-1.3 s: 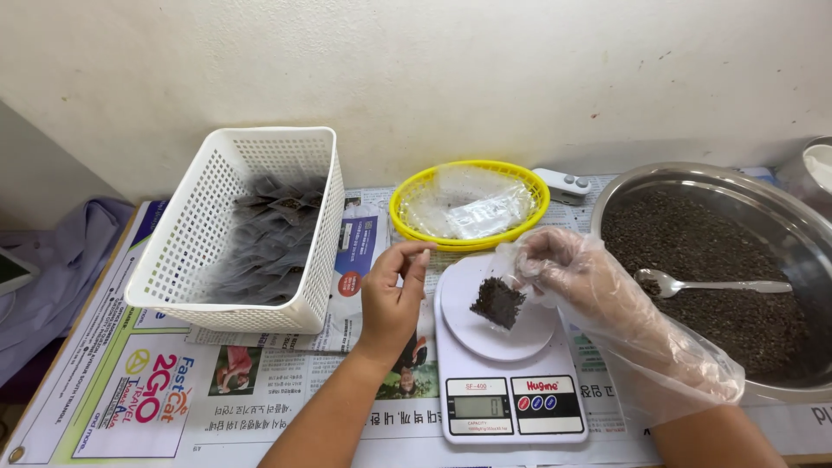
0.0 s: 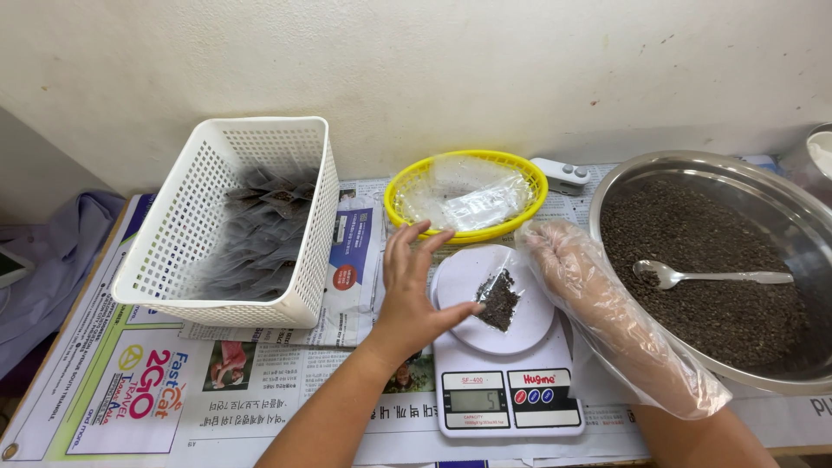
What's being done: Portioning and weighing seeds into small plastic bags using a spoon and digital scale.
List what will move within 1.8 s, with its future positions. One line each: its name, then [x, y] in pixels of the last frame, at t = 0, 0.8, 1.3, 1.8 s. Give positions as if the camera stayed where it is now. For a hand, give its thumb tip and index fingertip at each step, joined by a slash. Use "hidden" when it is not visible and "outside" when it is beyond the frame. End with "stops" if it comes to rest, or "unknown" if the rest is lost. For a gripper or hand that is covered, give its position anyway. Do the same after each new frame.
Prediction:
small clear plastic bag of dark seeds: [497, 299] [341, 190] [255, 130] [234, 116]
left hand: [480, 306]/[451, 231] [472, 309]/[474, 282] [236, 115]/[257, 116] [206, 105]/[220, 102]
right hand: [522, 231]/[516, 232] [503, 325]/[505, 296] [534, 276]/[526, 254] [527, 280]/[519, 258]

